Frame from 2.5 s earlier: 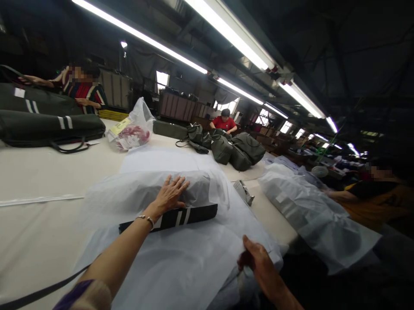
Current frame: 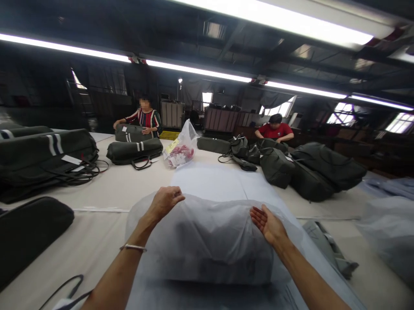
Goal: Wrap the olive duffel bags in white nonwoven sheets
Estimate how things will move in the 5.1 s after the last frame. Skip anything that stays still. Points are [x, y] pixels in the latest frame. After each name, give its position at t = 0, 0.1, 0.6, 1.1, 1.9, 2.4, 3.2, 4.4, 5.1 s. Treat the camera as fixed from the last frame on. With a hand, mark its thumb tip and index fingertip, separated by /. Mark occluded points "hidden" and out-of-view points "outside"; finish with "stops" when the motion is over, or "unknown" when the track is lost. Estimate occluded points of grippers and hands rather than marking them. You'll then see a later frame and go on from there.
white nonwoven sheet: [210, 237] [210, 235] [203, 234] [218, 229] [214, 224] [213, 223] [209, 229] [218, 231] [220, 230]
left hand: [184, 197]/[181, 199] [186, 196]/[184, 198] [215, 206]/[212, 196] [218, 201]/[214, 203] [259, 235]/[260, 215] [256, 234]/[258, 214] [256, 233]/[257, 213] [256, 237]/[255, 212] [253, 229]/[256, 210]
right hand: [259, 206]/[254, 207] [259, 205]/[254, 207] [260, 202]/[255, 205] [288, 222]/[301, 209] [253, 208]/[254, 208] unknown

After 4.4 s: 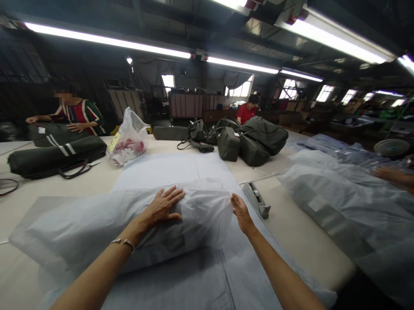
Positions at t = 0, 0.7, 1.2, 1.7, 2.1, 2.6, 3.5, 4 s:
white nonwoven sheet: [136, 226] [138, 224] [150, 215] [171, 206] [172, 208] [164, 214] [143, 218] [146, 213]
piece of clear tape: hidden hidden hidden hidden [269, 205] [241, 201] [182, 193] [184, 193]
right hand: [233, 194]/[232, 192] [181, 203]/[177, 192] [236, 169]/[232, 171] [261, 200]/[262, 203] [268, 200]/[270, 204] unknown

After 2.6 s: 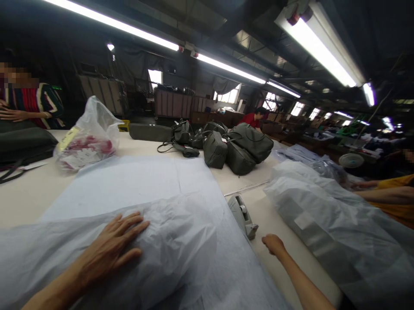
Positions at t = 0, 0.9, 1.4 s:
white nonwoven sheet: [116, 258] [77, 269] [86, 257]
piece of clear tape: [228, 223] [151, 217] [155, 215]
left hand: [141, 248]/[152, 223] [145, 259]/[155, 224] [145, 261]/[155, 227]

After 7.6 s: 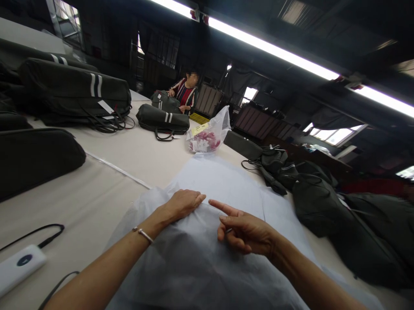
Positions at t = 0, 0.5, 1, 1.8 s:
white nonwoven sheet: [194, 258] [195, 253] [194, 249] [192, 237]
left hand: [204, 197]/[199, 206] [202, 195]/[208, 195] [196, 216]/[209, 221] [196, 217]/[208, 223]
right hand: [220, 218]/[210, 204] [216, 217]/[211, 206] [219, 215]/[210, 206] [228, 198]/[220, 196]

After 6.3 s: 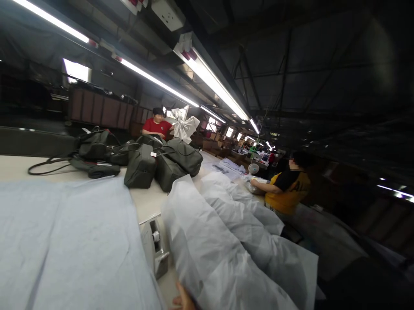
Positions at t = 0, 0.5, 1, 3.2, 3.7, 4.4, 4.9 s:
white nonwoven sheet: [65, 245] [65, 245] [65, 245] [65, 245] outside outside outside

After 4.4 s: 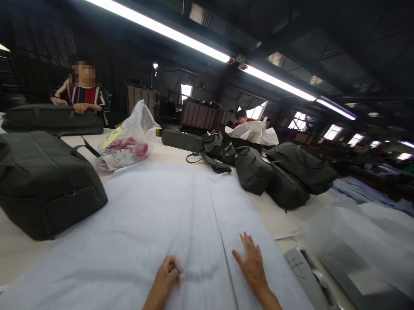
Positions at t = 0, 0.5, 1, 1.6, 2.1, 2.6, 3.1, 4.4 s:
white nonwoven sheet: [168, 245] [173, 241] [171, 244] [174, 237] [173, 234] [176, 231] [174, 221] [177, 219]
left hand: [179, 269]/[177, 268] [179, 250]/[175, 247] [173, 246]/[173, 242] [183, 235]/[181, 224] [192, 230]/[191, 217] [198, 215]/[197, 204] [200, 221]/[199, 208] [196, 221]/[197, 209]
right hand: [235, 251]/[239, 242] [239, 254]/[236, 246] [212, 264]/[209, 266] [188, 231]/[189, 220] [194, 214]/[196, 203] [198, 193]/[198, 187] unknown

